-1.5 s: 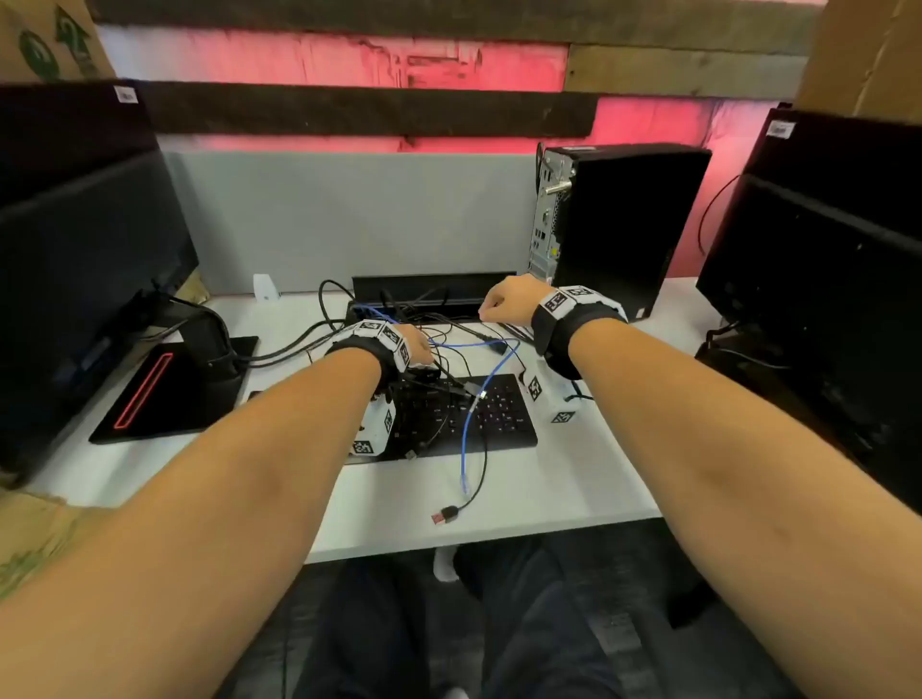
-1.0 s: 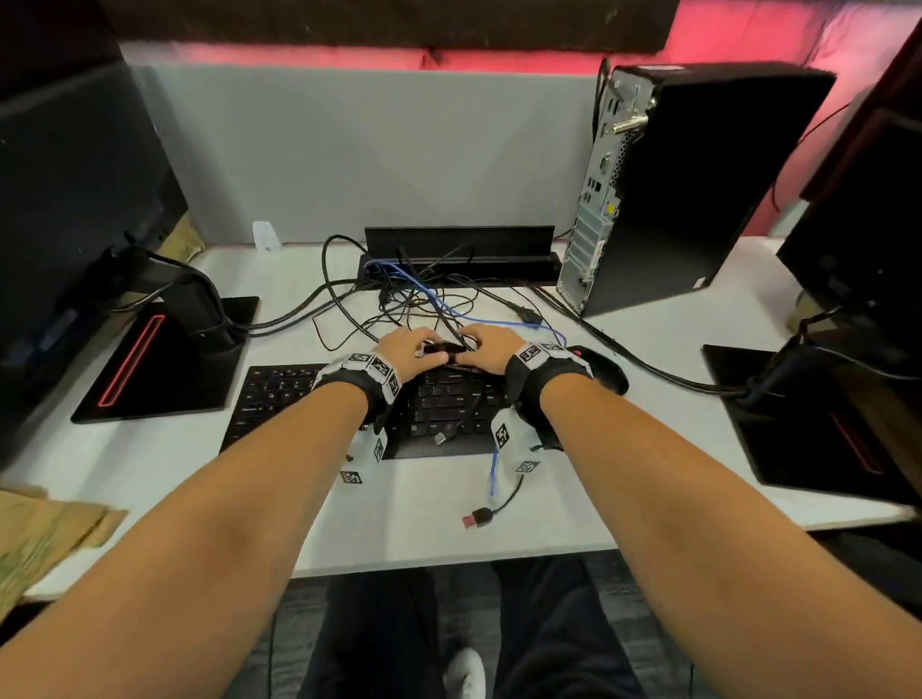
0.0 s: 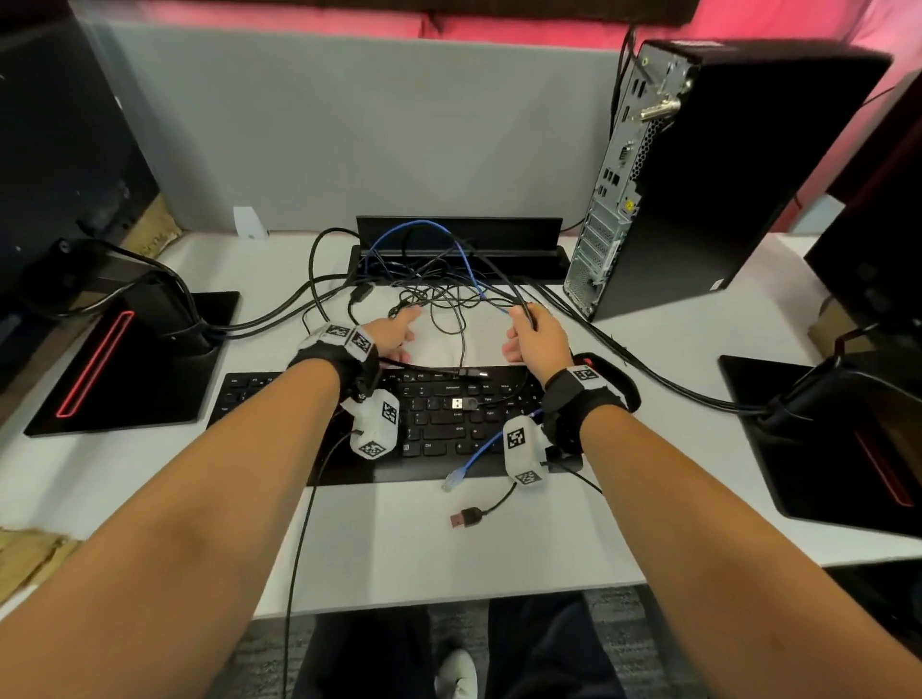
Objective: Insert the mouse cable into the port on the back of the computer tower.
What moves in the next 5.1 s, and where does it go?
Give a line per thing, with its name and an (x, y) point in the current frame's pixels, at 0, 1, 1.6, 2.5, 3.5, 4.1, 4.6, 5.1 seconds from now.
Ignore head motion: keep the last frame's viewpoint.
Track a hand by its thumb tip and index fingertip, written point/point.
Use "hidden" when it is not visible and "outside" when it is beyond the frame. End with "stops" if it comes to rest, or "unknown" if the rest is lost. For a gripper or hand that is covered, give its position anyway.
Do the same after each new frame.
thick black display cable: (313, 257) (313, 257) (472, 330) (548, 150) (437, 182) (443, 188) (445, 189) (436, 192)
left hand: (418, 304)/(416, 341) (434, 375)/(420, 362) (439, 318)/(437, 332) (531, 134)/(515, 169) (591, 160)/(578, 161) (585, 174)/(580, 173) stops
right hand: (516, 308)/(510, 315) (456, 379)/(471, 342) (505, 328)/(502, 332) (601, 137)/(597, 139) (689, 48)/(678, 49) (691, 48)/(683, 58) stops

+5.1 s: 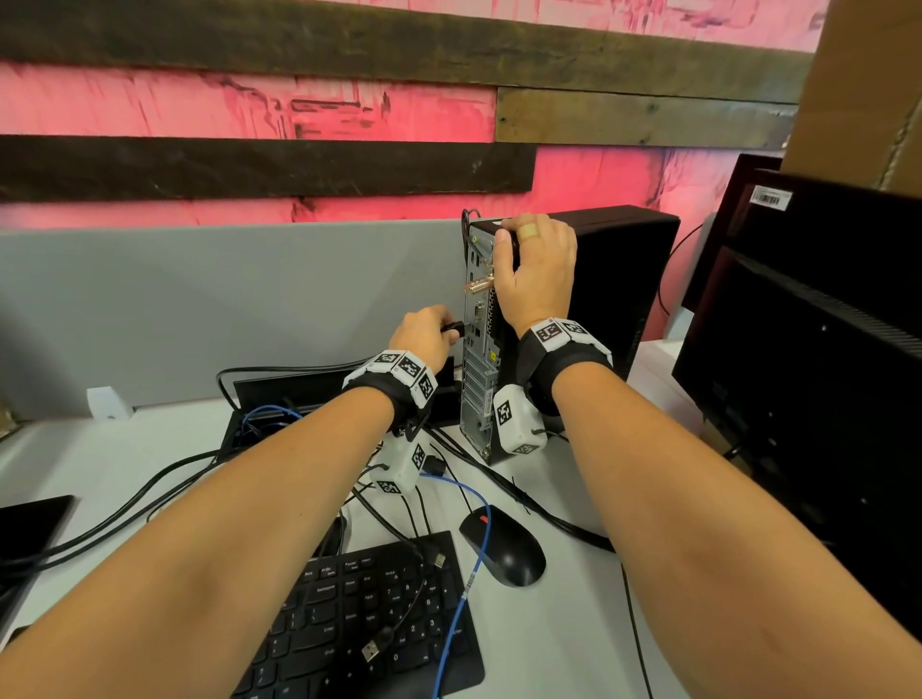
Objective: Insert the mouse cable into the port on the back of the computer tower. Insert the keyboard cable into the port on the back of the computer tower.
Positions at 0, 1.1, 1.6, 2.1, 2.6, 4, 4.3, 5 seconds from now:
thick black display cable: (291, 369) (284, 322) stops
black adapter hub with short cable: (323, 536) (323, 536) (323, 536) (323, 536) (323, 536) (323, 536) (311, 534) (340, 503)
left hand: (452, 329)/(451, 325) (458, 259)/(454, 251) (455, 258)/(454, 228) (455, 276)/(457, 246) (370, 379)/(392, 367) (205, 475)/(209, 477) (266, 532)/(278, 528) (261, 513)/(267, 512)
right hand: (504, 233)/(506, 235) (507, 234)/(510, 236) (505, 235)/(506, 238) (508, 238)/(511, 231) (446, 336)/(428, 322) (383, 460)/(377, 455) (308, 556)/(295, 538) (324, 511)/(316, 491)

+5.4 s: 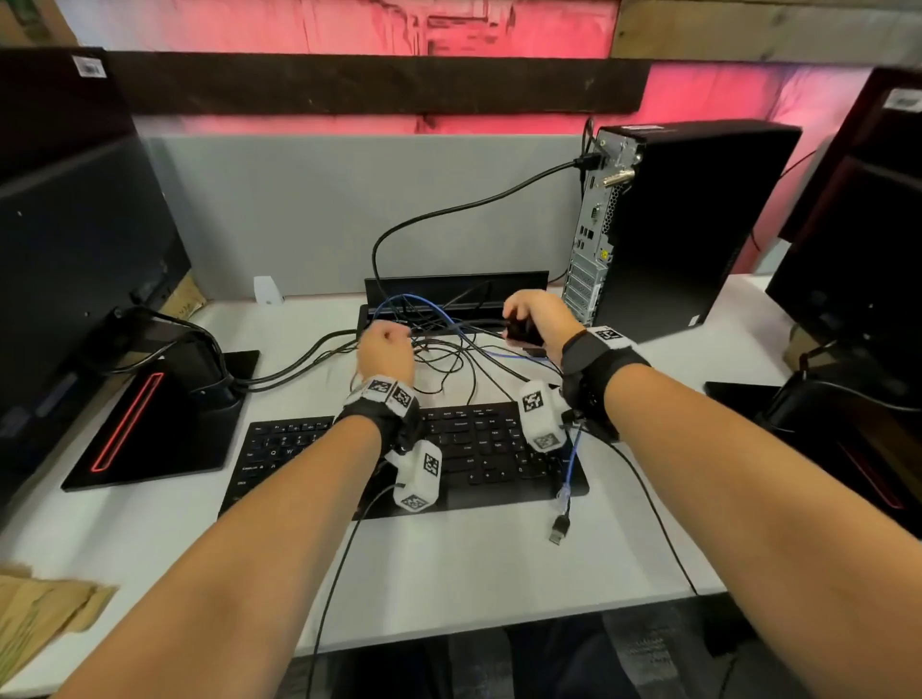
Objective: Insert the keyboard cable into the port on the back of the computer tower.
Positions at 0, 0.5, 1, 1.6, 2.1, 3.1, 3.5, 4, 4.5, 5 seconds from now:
black adapter hub with short cable: (523, 331) (567, 289) (530, 195) (567, 160) (574, 166) (576, 171) stops
left hand: (396, 333)/(416, 332) (450, 250)/(454, 251) (538, 165)/(545, 160) (575, 166)/(569, 153) (581, 156)/(577, 153) (580, 166)/(579, 162) (578, 158)/(580, 152) (578, 155)/(585, 144) (573, 157)/(582, 141) (568, 164)/(575, 156)
right hand: (505, 314)/(509, 310) (566, 267)/(564, 268) (639, 133)/(637, 101) (602, 156)/(615, 120) (616, 129)/(617, 138) (620, 126)/(619, 134) stops

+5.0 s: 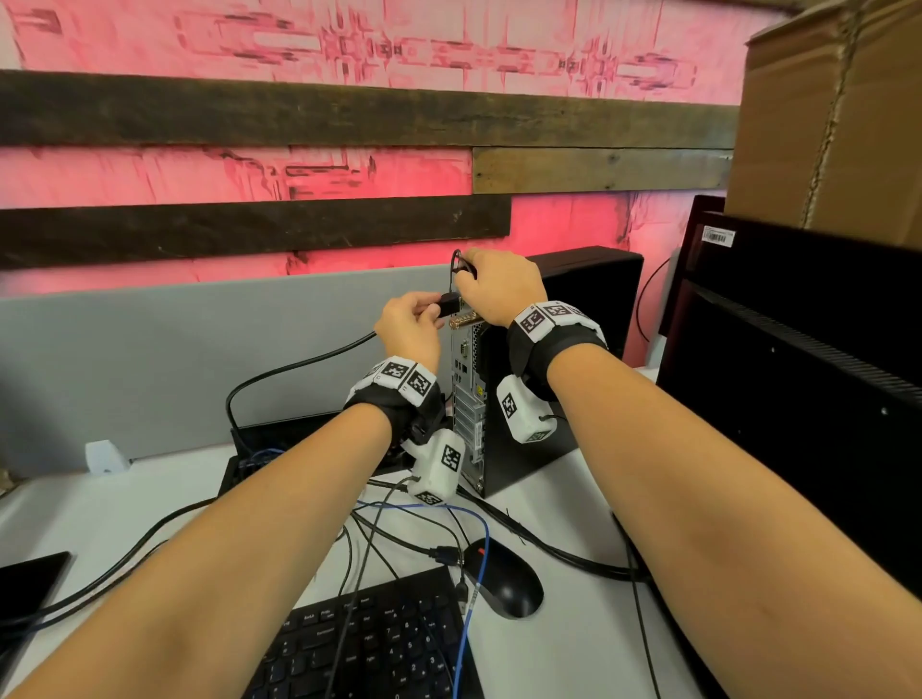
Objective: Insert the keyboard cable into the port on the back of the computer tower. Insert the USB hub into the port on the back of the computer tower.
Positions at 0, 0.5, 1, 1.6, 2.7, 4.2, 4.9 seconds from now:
black adapter hub with short cable: (447, 304) (447, 305) (418, 412) (418, 412) (418, 412) (389, 410) (398, 413)
black HDMI cable: (439, 555) (439, 555) (439, 555) (439, 555) (393, 540) (369, 469) (385, 462)
left hand: (425, 308)/(433, 298) (430, 301)/(443, 292) (404, 406)/(403, 343) (385, 581)/(378, 547) (363, 518)/(349, 526) (375, 473)/(371, 483) (385, 470)/(376, 475)
right hand: (465, 270)/(468, 270) (461, 273)/(466, 274) (475, 309)/(475, 275) (413, 548)/(433, 536) (407, 505)/(437, 508) (383, 420)/(380, 413) (391, 413)/(384, 414)

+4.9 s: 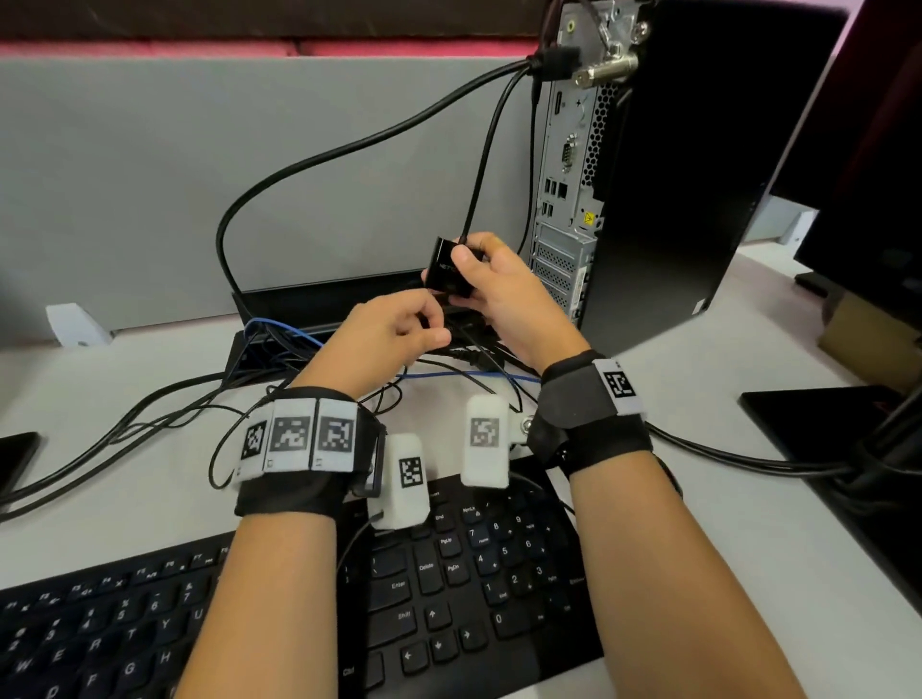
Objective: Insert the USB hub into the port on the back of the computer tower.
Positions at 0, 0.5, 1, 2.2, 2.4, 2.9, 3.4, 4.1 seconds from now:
black adapter hub with short cable: (454, 268) (470, 268) (457, 263) (441, 252) (440, 252) (442, 258) (440, 257) (434, 253)
black HDMI cable: (449, 320) (447, 293) (423, 272) (397, 273) (398, 273) (405, 283) (401, 280) (398, 274)
left hand: (451, 329)/(439, 334) (417, 284)/(431, 293) (403, 256)/(419, 259) (376, 267)/(400, 291) (378, 267)/(402, 291) (386, 281)/(410, 303) (382, 280)/(408, 305) (380, 271)/(395, 297)
right hand: (456, 251)/(445, 253) (475, 250)/(474, 266) (469, 257)/(461, 270) (456, 252)/(466, 265) (455, 248)/(446, 220) (452, 253)/(436, 224) stops

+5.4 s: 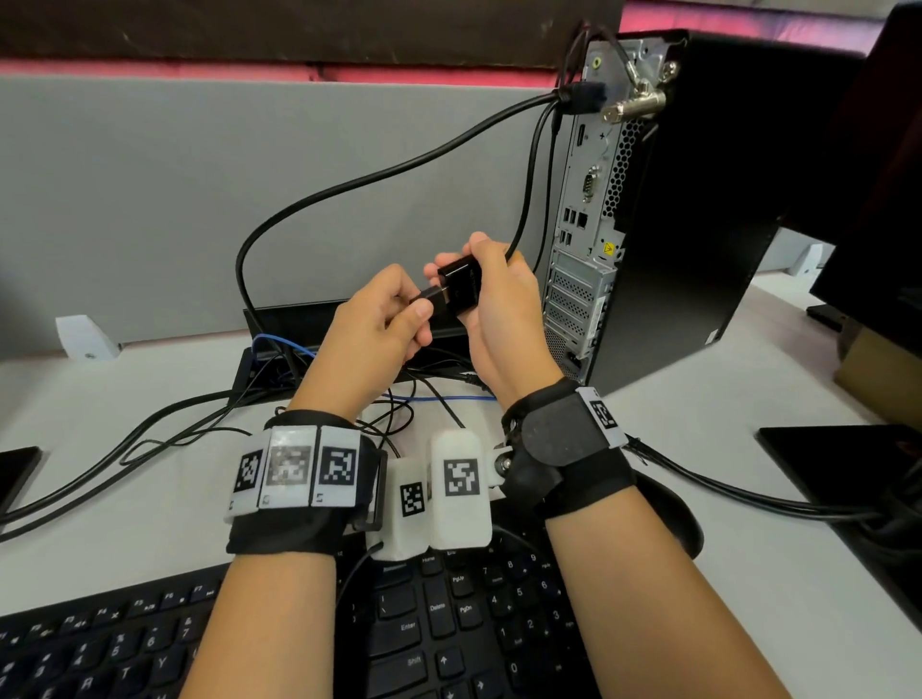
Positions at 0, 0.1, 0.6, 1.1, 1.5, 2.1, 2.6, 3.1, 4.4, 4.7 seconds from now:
black HDMI cable: (429, 298) (427, 294) (433, 322) stops
thin black USB cable: hidden hidden hidden (550, 378) (514, 328) (483, 324) (488, 344) (494, 387) (474, 343) (481, 337)
left hand: (423, 298)/(424, 312) (420, 297)/(421, 312) (432, 277)/(413, 257) (480, 441)/(475, 383) (405, 342)/(434, 339) (467, 339)/(486, 343) (461, 334)/(468, 290) (485, 382)/(499, 349) (470, 347)/(488, 321) (463, 331)/(485, 321)
right hand: (473, 240)/(469, 252) (469, 241)/(466, 253) (449, 239)/(440, 265) (542, 321)/(526, 325) (536, 338)/(528, 345) (482, 361)/(486, 321) (507, 371)/(489, 371) (516, 362)/(500, 292) (473, 350)/(459, 348) (501, 336)/(490, 338)

